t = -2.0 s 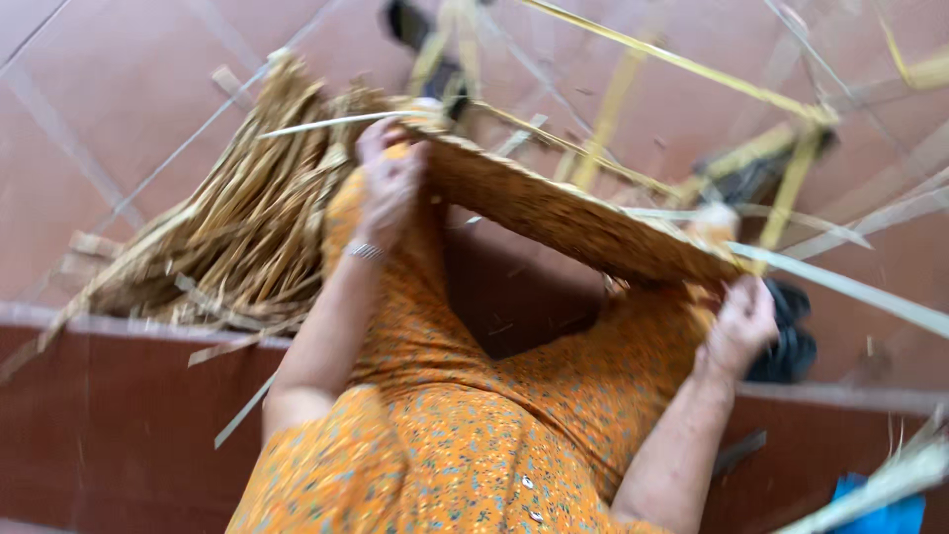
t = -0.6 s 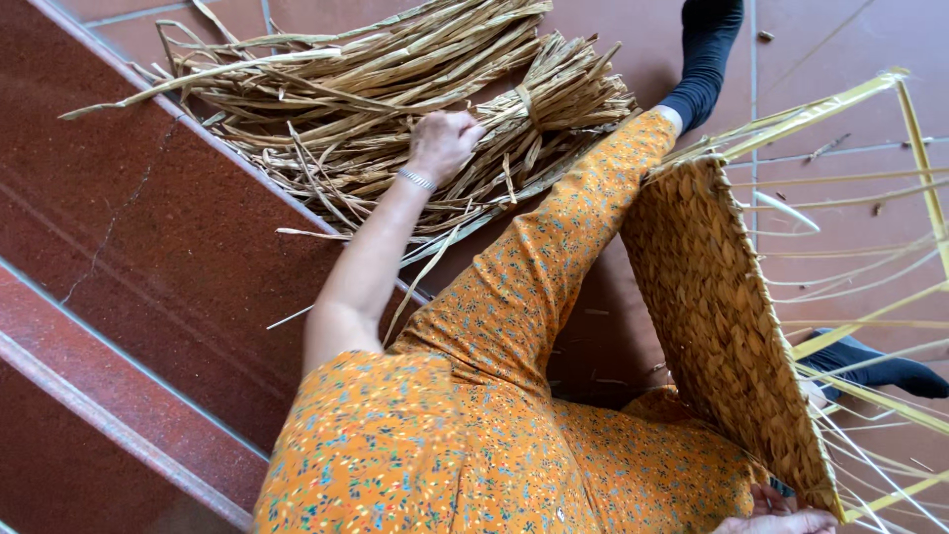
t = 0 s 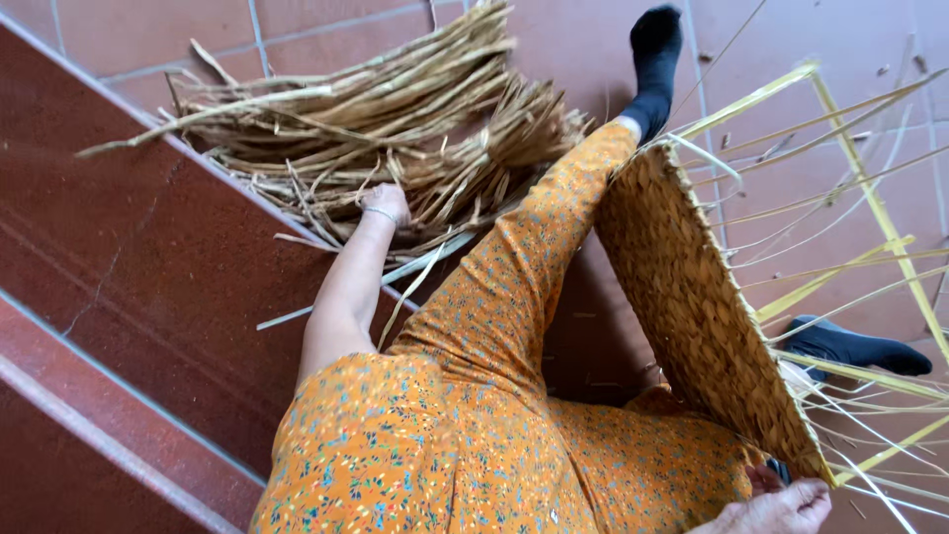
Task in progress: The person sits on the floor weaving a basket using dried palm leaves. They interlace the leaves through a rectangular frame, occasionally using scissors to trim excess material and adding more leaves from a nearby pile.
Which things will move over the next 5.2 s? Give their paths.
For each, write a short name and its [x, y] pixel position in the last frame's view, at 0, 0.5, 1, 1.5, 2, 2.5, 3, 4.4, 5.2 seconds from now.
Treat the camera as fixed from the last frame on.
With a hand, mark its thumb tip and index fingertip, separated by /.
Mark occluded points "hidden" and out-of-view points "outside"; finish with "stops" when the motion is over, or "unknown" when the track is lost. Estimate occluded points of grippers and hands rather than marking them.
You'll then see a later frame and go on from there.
single dried palm leaf strip: hidden [425, 156] [612, 397] [637, 482] [652, 457] [653, 436] [651, 415] [611, 399] [610, 387]
black-handled scissors: outside outside outside outside outside outside outside [601, 518] [586, 533]
left hand: [412, 198]/[406, 198] [418, 161]/[417, 169] [528, 421]/[537, 419] [561, 357]/[553, 353] [622, 404]/[615, 409] [629, 386]/[628, 391] [622, 354]/[622, 361] [601, 386]/[598, 391] [628, 385]/[630, 387]
right hand: [840, 477]/[823, 468] [830, 472]/[833, 467] [627, 411]/[611, 379] outside [567, 508]/outside [559, 521]/outside outside [572, 530]/[555, 461] [557, 520]/[566, 531]

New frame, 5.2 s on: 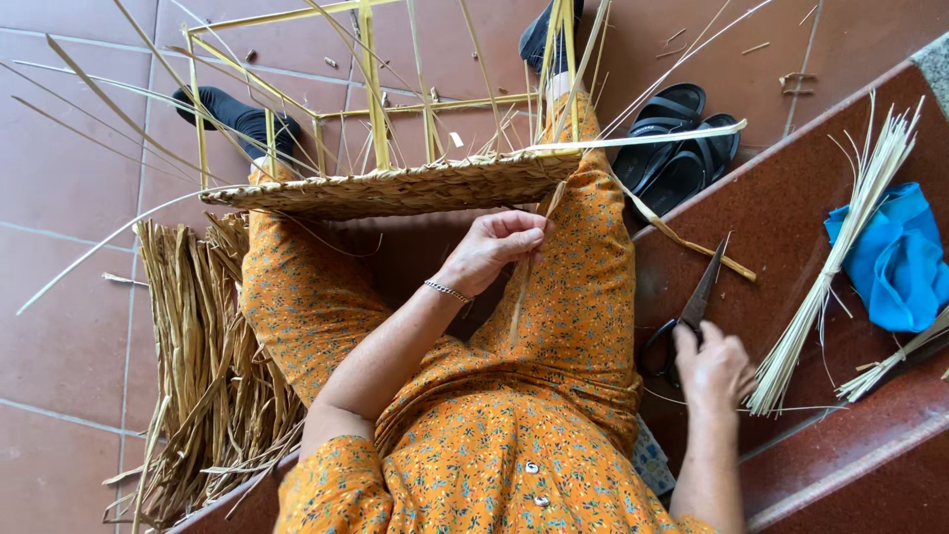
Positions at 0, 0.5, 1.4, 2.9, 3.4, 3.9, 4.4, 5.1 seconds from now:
single dried palm leaf strip: [534, 249] [569, 245] [571, 190] [558, 173] [553, 172] [543, 186] [550, 170] [549, 168]
left hand: [535, 233]/[545, 229] [543, 262]/[555, 256] [553, 192]/[559, 178] [548, 164]/[542, 157] [549, 162]/[542, 159] [540, 162]/[545, 157] stops
right hand: [678, 336]/[695, 331] [611, 211]/[602, 214] [566, 206]/[568, 203] [551, 188]/[557, 188] [545, 175]/[549, 189] [546, 176]/[546, 181] stops

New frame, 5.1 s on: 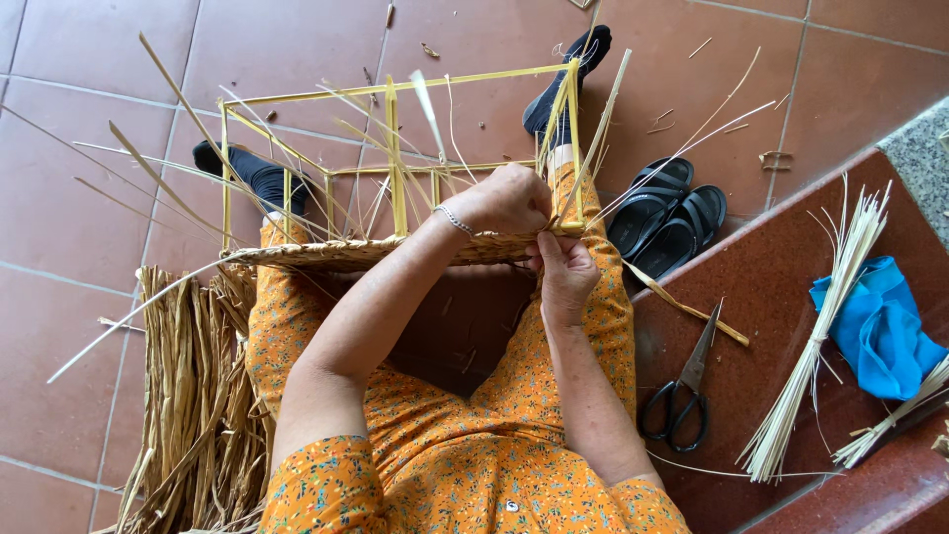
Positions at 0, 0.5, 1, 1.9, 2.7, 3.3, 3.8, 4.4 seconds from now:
left hand: [539, 219]/[540, 219] [537, 218]/[539, 219] [539, 213]/[544, 218] [545, 225]/[548, 222] [552, 244]/[556, 228] [555, 220]/[554, 209] [556, 205]/[560, 208] [559, 216]/[559, 207]
right hand: [544, 231]/[544, 237] [542, 238]/[542, 237] [542, 227]/[540, 238] [560, 230]/[559, 236] [583, 243]/[578, 235] [562, 221]/[558, 238] [566, 228]/[585, 226] [564, 226]/[588, 230]

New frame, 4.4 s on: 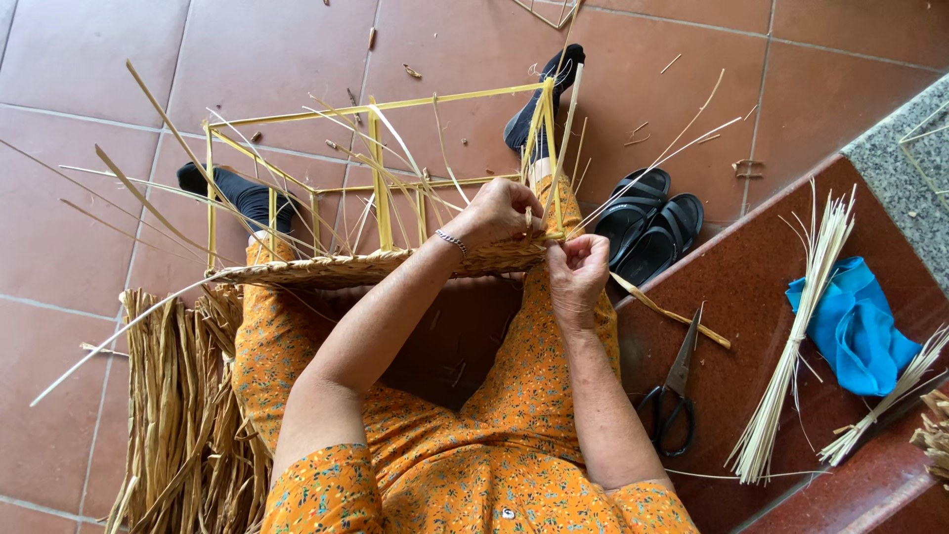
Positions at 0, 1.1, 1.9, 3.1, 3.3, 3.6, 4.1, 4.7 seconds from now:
single dried palm leaf strip: [546, 237] [560, 253] [556, 252] [551, 223] [547, 223] [556, 234] stops
left hand: [543, 228]/[543, 219] [522, 241]/[543, 217] [541, 226]/[535, 224] [543, 217]/[546, 185] [542, 223]/[549, 210] [544, 216]/[543, 210] [545, 226]/[544, 218] [549, 230]/[551, 225]
right hand: [549, 238]/[572, 241] [583, 262]/[581, 268] [557, 257]/[569, 262] [558, 216]/[574, 194] [557, 212]/[566, 199] [558, 242]/[569, 235] [552, 238]/[574, 238] [552, 244]/[561, 244]

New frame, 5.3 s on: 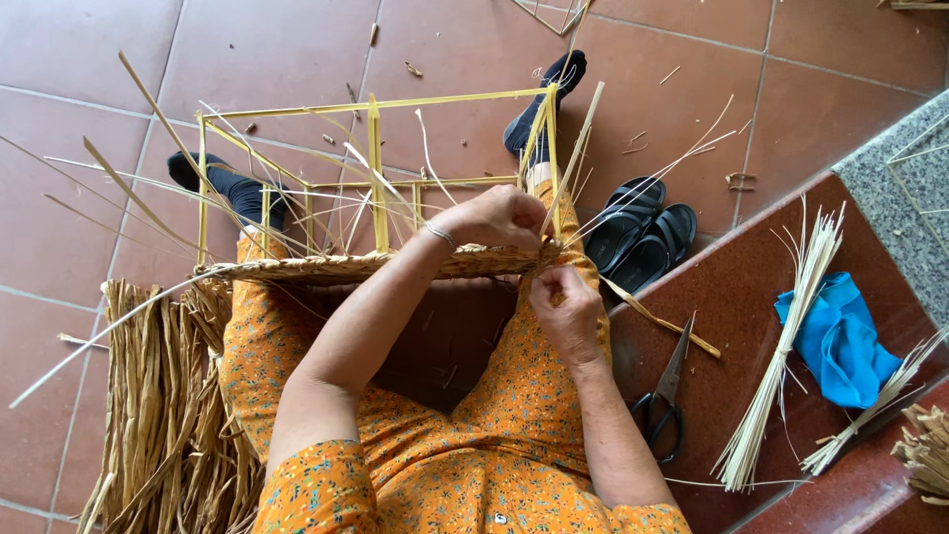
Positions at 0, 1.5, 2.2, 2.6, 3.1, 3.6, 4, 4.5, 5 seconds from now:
single dried palm leaf strip: [544, 257] [564, 243] [548, 236] [548, 241] [550, 240] [542, 243] [548, 248] [567, 255] [559, 238]
left hand: [535, 244]/[546, 233] [538, 223]/[548, 216] [551, 210]/[553, 188] [530, 204]/[540, 192] [545, 228]/[547, 212] [545, 235]/[545, 228] [546, 234]/[543, 230] [531, 241]/[545, 236] [546, 247]/[546, 237]
right hand: [540, 277]/[543, 280] [613, 240]/[599, 243] [546, 248]/[558, 236] [547, 243]/[554, 242] [546, 243]/[568, 241] [539, 254]/[552, 251] [551, 259]/[560, 262] [593, 262]/[589, 278] [580, 237]/[575, 251]

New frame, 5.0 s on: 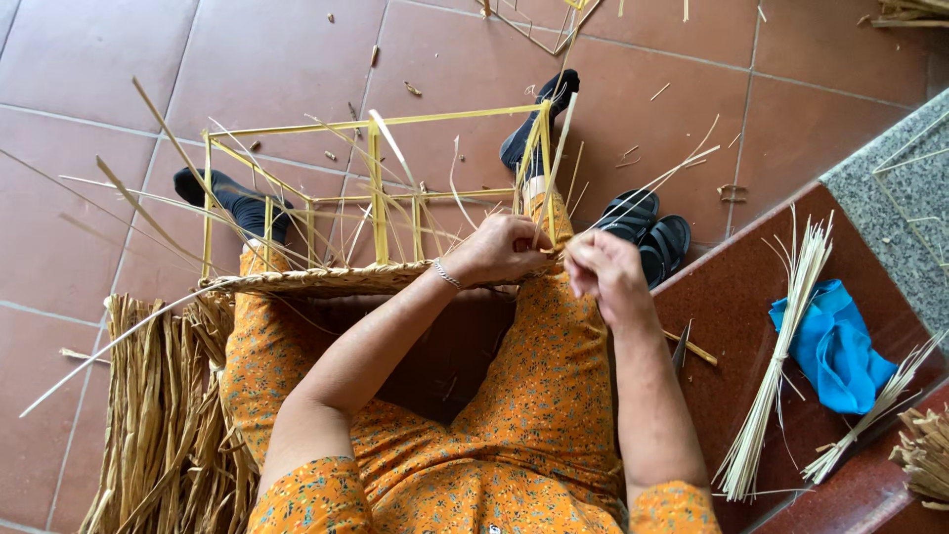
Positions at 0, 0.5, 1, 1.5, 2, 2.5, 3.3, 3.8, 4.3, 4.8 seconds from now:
woven basket on yellow rectangular frame: [383, 251] [385, 250] [383, 249] [441, 218] [507, 166] [510, 170] [523, 162] stops
tied bundle of dried palm leaves: [206, 420] [206, 420] [206, 420] [206, 420] [206, 420] [257, 371] [134, 437] [305, 373] [567, 294] outside
left hand: [544, 258]/[544, 249] [547, 240]/[537, 243] [552, 262]/[548, 251] [592, 232]/[594, 232] [561, 251]/[571, 228] [336, 328]/[248, 335] [218, 403]/[124, 422] [303, 476]/[191, 404] [339, 398]/[348, 319] [390, 331]/[403, 295]
right hand: [577, 248]/[572, 262] [563, 223]/[559, 221] [563, 239]/[557, 229] [613, 219]/[613, 212] [661, 193]/[667, 182] [547, 218]/[544, 210] [372, 387]/[327, 321] [327, 421]/[294, 374] [534, 302]/[566, 283] outside

